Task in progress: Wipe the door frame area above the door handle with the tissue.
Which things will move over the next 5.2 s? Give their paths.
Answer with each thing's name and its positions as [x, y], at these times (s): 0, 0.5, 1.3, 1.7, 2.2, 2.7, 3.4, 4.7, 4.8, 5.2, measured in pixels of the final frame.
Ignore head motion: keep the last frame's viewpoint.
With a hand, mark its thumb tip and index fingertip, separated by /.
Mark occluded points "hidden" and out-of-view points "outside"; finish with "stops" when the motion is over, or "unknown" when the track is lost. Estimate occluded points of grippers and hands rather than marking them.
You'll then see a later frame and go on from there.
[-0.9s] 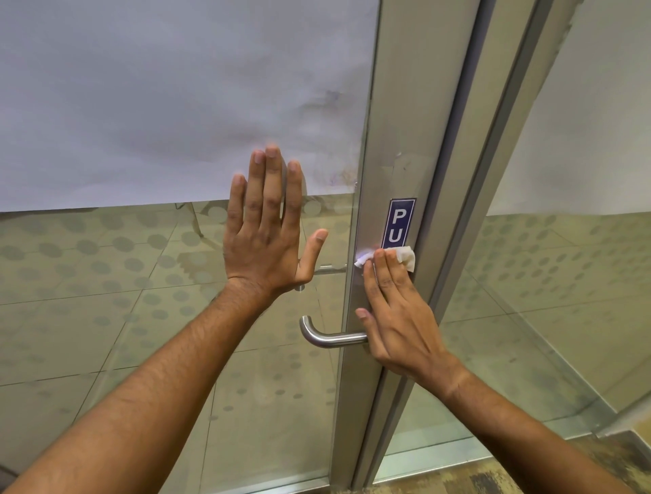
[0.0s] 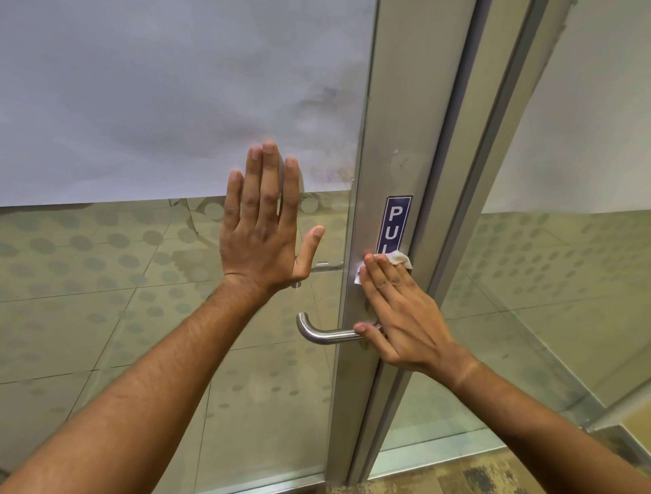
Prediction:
crumpled white tissue: [384, 265] [388, 258] [389, 209] [401, 196] [389, 226] [385, 256] [389, 256] [389, 276] [385, 281] [382, 290]
left hand: [315, 216]/[281, 152] [315, 215]/[281, 151] [317, 218]/[283, 151] [317, 215]/[282, 149] [316, 217]/[283, 152] [316, 216]/[282, 150] [315, 216]/[281, 150] [314, 237]/[284, 172] [313, 252]/[287, 191] [313, 261]/[287, 204]
right hand: [354, 311]/[367, 255] [354, 302]/[372, 249] [342, 252]/[376, 198] [352, 232]/[396, 180] [343, 256]/[384, 205] [354, 307]/[368, 249] [352, 294]/[377, 241] [401, 285]/[390, 270] [392, 294]/[385, 279] [387, 305]/[383, 285]

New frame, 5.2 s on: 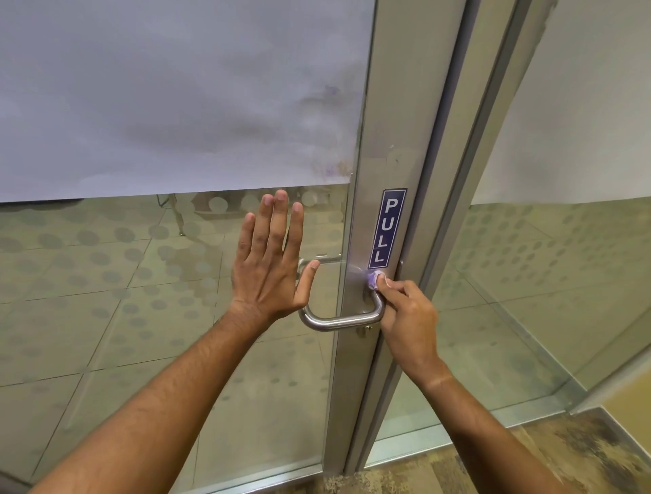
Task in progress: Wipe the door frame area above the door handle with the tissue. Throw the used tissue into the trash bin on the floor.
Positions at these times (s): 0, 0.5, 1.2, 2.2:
crumpled white tissue: [378, 279] [390, 288] [352, 291] outside
left hand: [312, 252]/[288, 197] [314, 252]/[289, 197] [292, 334]/[258, 275] outside
right hand: [383, 293]/[379, 275] [383, 292]/[381, 289] [357, 310]/[344, 288] outside

